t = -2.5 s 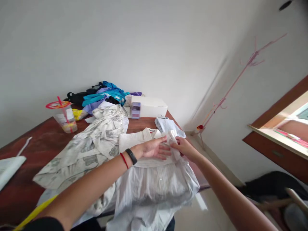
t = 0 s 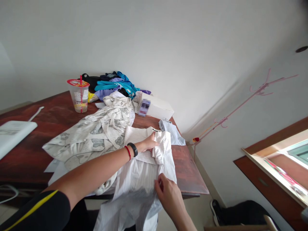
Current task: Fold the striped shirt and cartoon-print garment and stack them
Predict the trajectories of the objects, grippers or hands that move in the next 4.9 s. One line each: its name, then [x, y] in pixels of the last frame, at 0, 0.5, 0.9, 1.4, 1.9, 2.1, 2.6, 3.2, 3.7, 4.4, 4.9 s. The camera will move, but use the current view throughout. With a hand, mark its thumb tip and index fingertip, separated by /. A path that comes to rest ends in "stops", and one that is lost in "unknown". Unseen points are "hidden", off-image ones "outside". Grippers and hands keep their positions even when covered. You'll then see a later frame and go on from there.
white striped shirt: [144, 175] [144, 174] [146, 174] [146, 171] [148, 171] [149, 171] [147, 171] stops
left hand: [160, 146]/[159, 136] [157, 142]/[159, 130] [163, 156]/[165, 145] [163, 157]/[161, 145] [164, 154]/[159, 139] [163, 155]/[161, 142] [163, 155]/[162, 142] [160, 152]/[160, 139] [131, 126]/[124, 119] [137, 128]/[139, 127] [135, 139]/[140, 130]
right hand: [157, 181]/[158, 186] [155, 180]/[158, 188] [168, 145]/[165, 142] [155, 138]/[153, 133] [165, 134]/[162, 134] [166, 133]/[163, 135] [163, 135]/[160, 137] [162, 136]/[160, 139] [160, 137]/[158, 139] [160, 138]/[158, 139] [158, 143]/[160, 145]

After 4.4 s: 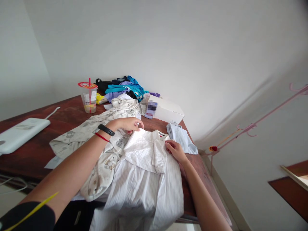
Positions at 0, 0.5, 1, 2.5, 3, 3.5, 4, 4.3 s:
white striped shirt: [146, 179] [146, 180] [153, 186] [161, 184] [165, 186] [166, 187] [164, 182] [165, 184]
left hand: [140, 131]/[143, 129] [136, 142]/[144, 132] [164, 139]/[166, 137] [160, 187]/[159, 168] [157, 209]/[151, 196] [166, 225]/outside outside outside
right hand: [166, 143]/[164, 143] [162, 149]/[166, 151] [159, 156]/[160, 157] [168, 139]/[166, 142] [169, 139]/[167, 142] [168, 139]/[166, 143] [172, 138]/[173, 144] [171, 138]/[172, 144]

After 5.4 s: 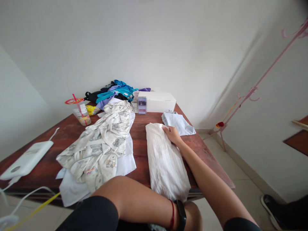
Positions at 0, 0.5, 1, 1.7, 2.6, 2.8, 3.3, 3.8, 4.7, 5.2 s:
white striped shirt: [166, 167] [167, 170] [167, 170] [169, 169] [166, 167] [165, 166] [164, 165] [163, 165] [160, 162] [152, 162]
right hand: [163, 127]/[166, 133] [164, 127]/[167, 133] [164, 131]/[167, 134] [167, 131]/[173, 131] [166, 127]/[169, 130] [168, 124]/[168, 125] [168, 124]/[168, 121] [166, 125]/[165, 124] [160, 132]/[160, 131] [155, 142]/[158, 123]

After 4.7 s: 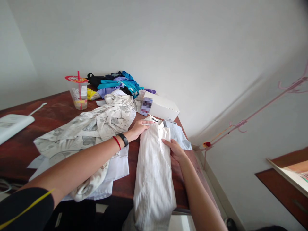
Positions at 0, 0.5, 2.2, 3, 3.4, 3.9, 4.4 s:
white striped shirt: [154, 172] [147, 170] [153, 173] [154, 172] [157, 174] [162, 169] [160, 155]
left hand: [152, 127]/[153, 123] [144, 122]/[146, 117] [161, 171]/[169, 156] [160, 156]/[167, 144] [162, 145]/[167, 139] [160, 146]/[166, 135] [148, 150]/[165, 151]
right hand: [162, 140]/[160, 139] [157, 150]/[162, 129] [162, 140]/[166, 130] [163, 142]/[165, 135] [164, 158]/[154, 147] [168, 146]/[164, 153] [172, 136]/[167, 137]

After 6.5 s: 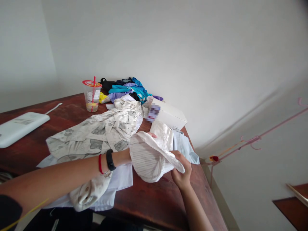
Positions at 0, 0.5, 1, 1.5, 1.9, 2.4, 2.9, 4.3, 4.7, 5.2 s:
white striped shirt: [155, 151] [163, 162] [151, 179] [149, 188] [151, 173] [153, 170] [154, 170] [155, 171] [158, 167] [155, 167]
right hand: [168, 161]/[165, 157] [176, 162]/[173, 153] outside/[154, 215] outside/[159, 226] [166, 188]/[165, 182] [169, 170]/[166, 165] [168, 184]/[163, 168] [163, 187]/[157, 170] [165, 193]/[162, 169] [169, 176]/[162, 187]

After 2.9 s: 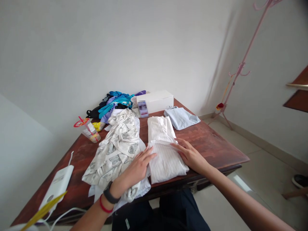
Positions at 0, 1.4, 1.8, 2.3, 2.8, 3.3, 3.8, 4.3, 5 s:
left hand: [143, 164]/[158, 154] [150, 164]/[162, 149] [160, 164]/[165, 151] [148, 142]/[154, 141] [155, 147]/[155, 133] [150, 143]/[152, 134] [160, 142]/[156, 135] [161, 143]/[156, 134] unknown
right hand: [180, 151]/[170, 144] [177, 156]/[167, 148] [181, 159]/[169, 145] [174, 146]/[176, 156] [171, 137]/[172, 140] [171, 137]/[171, 130] [162, 142]/[160, 134] [162, 142]/[162, 134] [168, 135]/[168, 133]

